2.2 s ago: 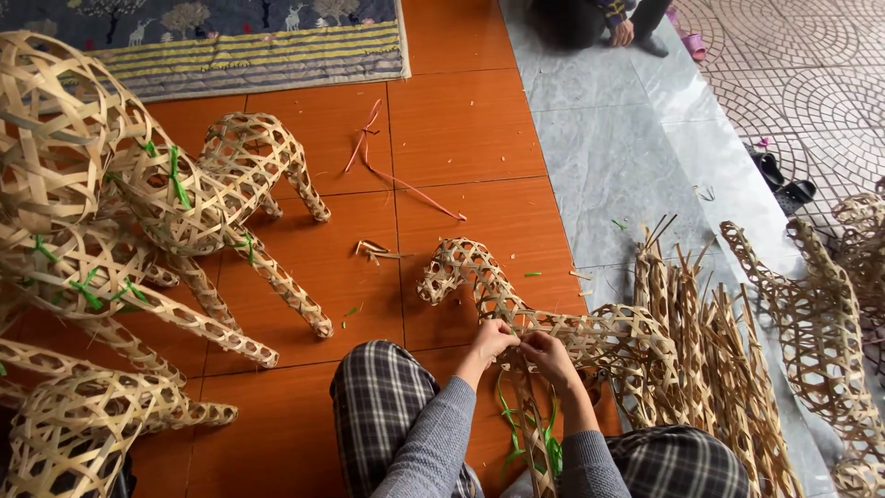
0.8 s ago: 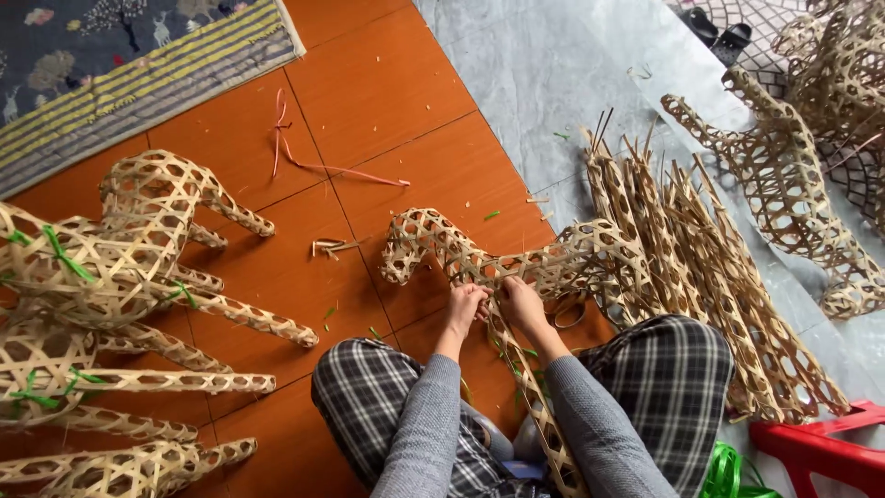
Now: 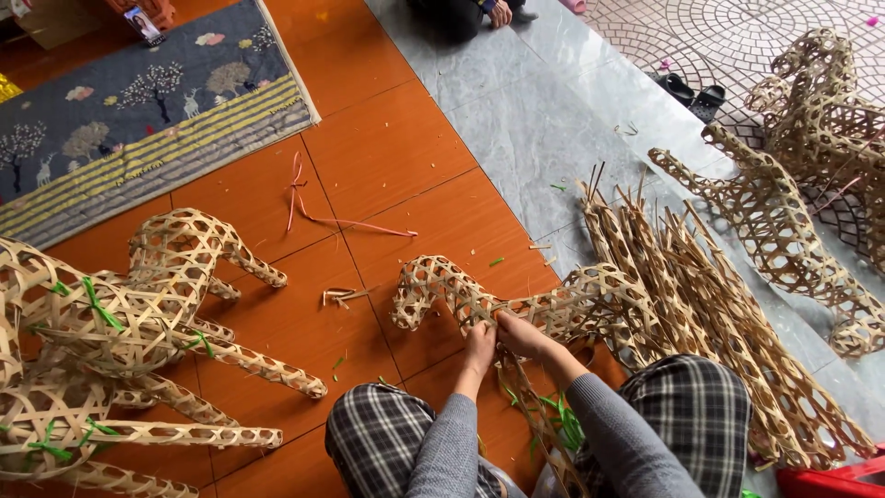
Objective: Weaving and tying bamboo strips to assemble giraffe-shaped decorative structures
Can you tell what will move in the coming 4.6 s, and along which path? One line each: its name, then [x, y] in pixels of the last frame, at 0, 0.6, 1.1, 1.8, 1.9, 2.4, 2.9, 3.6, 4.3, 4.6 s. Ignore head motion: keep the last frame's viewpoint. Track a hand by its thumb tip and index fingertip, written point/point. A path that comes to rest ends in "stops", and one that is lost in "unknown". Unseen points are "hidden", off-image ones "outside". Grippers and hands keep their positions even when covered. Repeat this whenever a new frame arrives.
left hand: [494, 326]/[498, 332] [501, 323]/[497, 331] [501, 334]/[509, 329] [497, 337]/[495, 329] [496, 336]/[491, 330] [491, 343]/[495, 337] [489, 334]/[495, 326] [494, 342]/[495, 343] [428, 310]/[430, 313] [426, 319]/[428, 322]
right hand: [494, 332]/[498, 329] [501, 326]/[507, 329] [496, 324]/[488, 315] [496, 329]/[493, 329] [498, 330]/[499, 330] [497, 338]/[490, 330] [492, 332]/[486, 326] [503, 330]/[504, 325] [479, 365]/[496, 347] [525, 344]/[523, 345]

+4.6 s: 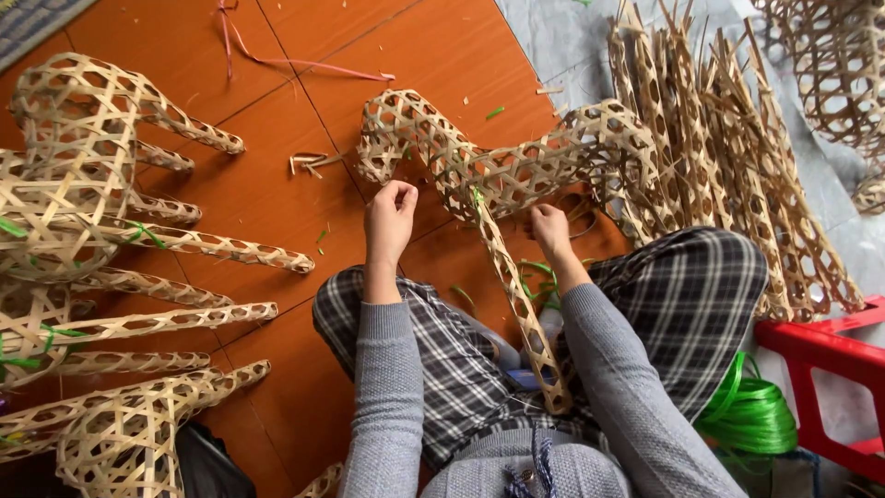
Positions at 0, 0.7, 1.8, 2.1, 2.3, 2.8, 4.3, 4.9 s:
length of green plastic ribbon: [541, 282] [541, 282] [541, 282] [541, 282] [542, 269] [545, 236] [504, 183] [482, 169]
left hand: [412, 190]/[414, 193] [448, 208]/[441, 203] [461, 212]/[455, 211] [467, 214]/[462, 204] [471, 214]/[466, 204] [475, 203]/[474, 197] [514, 199]/[492, 153] [440, 176]/[456, 175]
right hand: [525, 210]/[522, 210] [522, 200]/[520, 201] [515, 256]/[521, 260] [535, 205]/[539, 217] [544, 261]/[546, 261] [547, 181]/[545, 165] [537, 200]/[524, 189] [558, 212]/[561, 206]

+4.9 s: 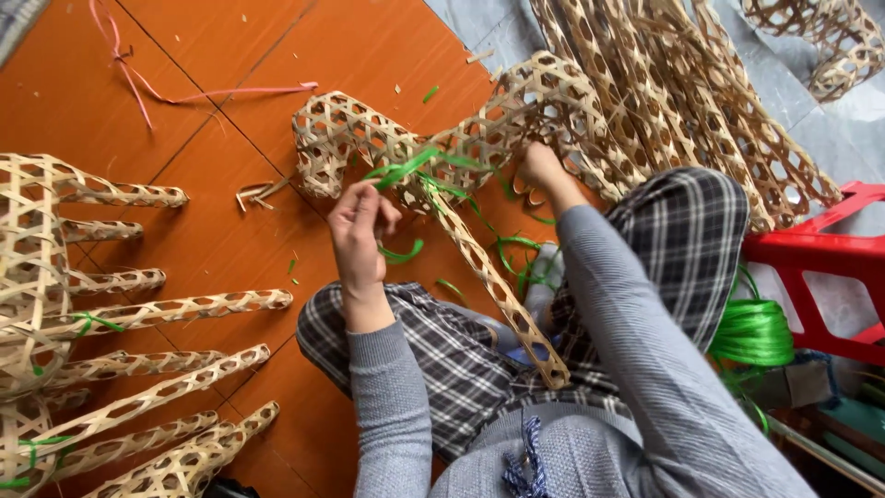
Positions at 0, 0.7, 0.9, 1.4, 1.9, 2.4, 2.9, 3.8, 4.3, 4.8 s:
gold-handled scissors: [530, 184] [540, 164] [531, 178] [473, 250] [567, 188] [567, 200] [554, 208] [510, 231] [517, 206] [528, 191]
length of green plastic ribbon: [409, 169] [397, 163] [399, 160] [402, 190] [392, 163] [409, 162] [421, 164] [463, 146] [489, 154] [455, 140]
left hand: [368, 188]/[386, 182] [389, 171]/[390, 168] [394, 169]/[395, 167] [436, 199]/[433, 194] [401, 171]/[404, 166] [467, 174]/[466, 171] [470, 172]/[469, 174] [470, 151]/[472, 156] [507, 153]/[509, 156] [484, 132]/[457, 127]
right hand: [516, 179]/[518, 172] [534, 147]/[539, 154] [517, 197]/[518, 194] [473, 254]/[461, 249] [602, 157]/[557, 169] [572, 174]/[544, 185] [552, 179]/[528, 195] [514, 198]/[487, 230] [544, 178]/[494, 197] [511, 195]/[527, 192]

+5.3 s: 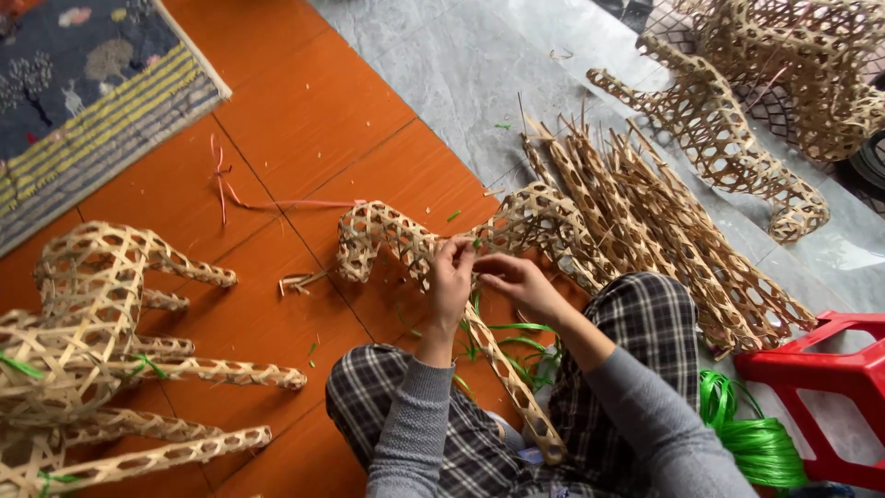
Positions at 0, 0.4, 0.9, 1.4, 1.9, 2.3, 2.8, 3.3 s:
length of green plastic ribbon: [470, 270] [488, 258] [491, 255] [491, 270] [493, 264] [502, 255] [512, 252] [514, 252]
left hand: [469, 243]/[477, 246] [489, 259]/[484, 259] [484, 261]/[476, 252] [489, 260]/[487, 258] [485, 262]/[483, 267] [502, 267]/[499, 260] [502, 266]/[511, 279] [500, 260]/[506, 277]
right hand: [478, 280]/[471, 262] [479, 272]/[482, 273] [490, 269]/[490, 268] [493, 266]/[491, 262] [494, 269]/[490, 263] [493, 254]/[492, 254] [526, 233]/[519, 240] [500, 261]/[482, 245]

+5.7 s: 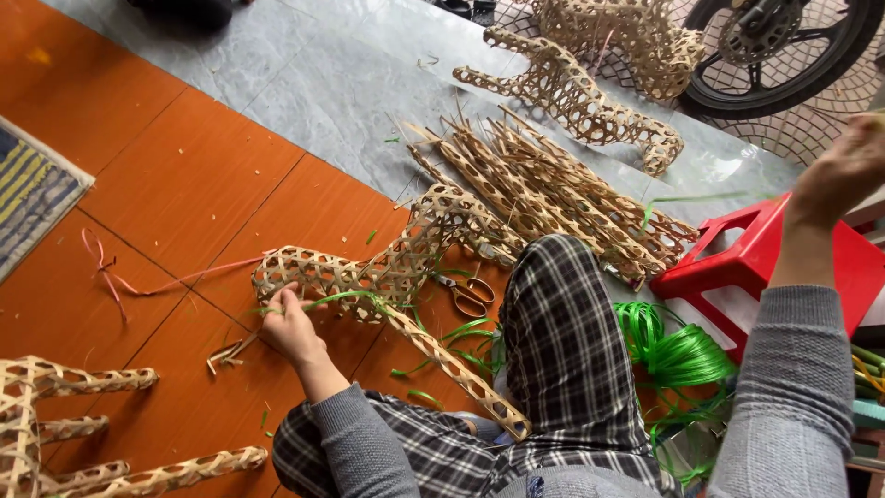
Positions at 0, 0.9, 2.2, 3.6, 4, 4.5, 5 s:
woven bamboo giraffe frame: [380, 274] [380, 274] [377, 205] [393, 207] [387, 218] stops
length of green plastic ribbon: [339, 296] [462, 253] [381, 258] [401, 230] [481, 306] [558, 294] [527, 334]
left hand: [288, 288]/[302, 285] [444, 290]/[446, 288] [355, 247]/[348, 245] [358, 220]/[373, 229] [352, 228]/[361, 232] [368, 220]/[380, 212] [361, 225]/[376, 222]

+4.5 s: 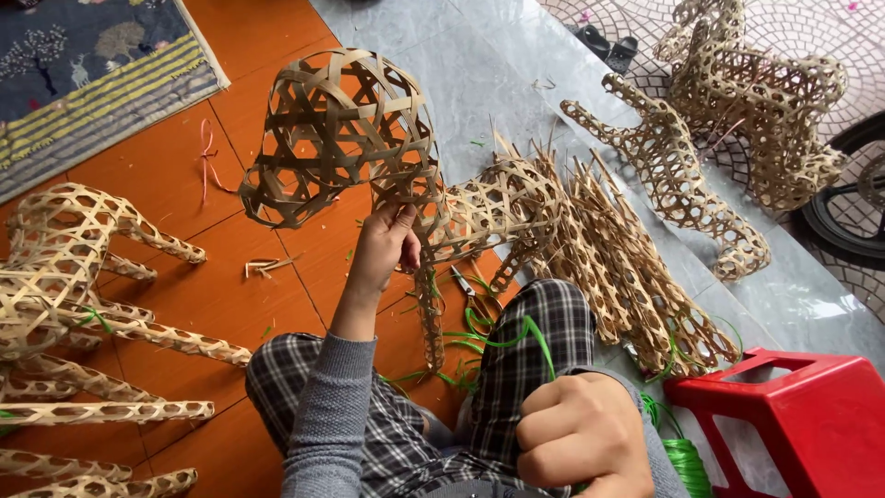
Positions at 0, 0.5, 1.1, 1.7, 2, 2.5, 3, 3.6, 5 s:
woven bamboo giraffe frame: [440, 214] [434, 212] [440, 212] [440, 202] [439, 202] [437, 210] [422, 208] stops
length of green plastic ribbon: [532, 336] [492, 359] [426, 211] [409, 212] [404, 208] [401, 220] [420, 217] [392, 259] [414, 280]
left hand: [416, 204]/[431, 202] [408, 207]/[422, 209] [408, 204]/[420, 197] [396, 209]/[406, 201] [394, 208]/[398, 209] [391, 231]/[398, 238] [421, 213]/[425, 210] [415, 228]/[406, 226] [407, 229]/[412, 239]
right hand: outside/[592, 487] [591, 431]/[578, 437] [428, 217]/[430, 215] [418, 214]/[409, 210] [419, 214]/[410, 209] [414, 216]/[433, 223] [416, 226]/[423, 234] [407, 222]/[405, 226] [397, 210]/[415, 203]

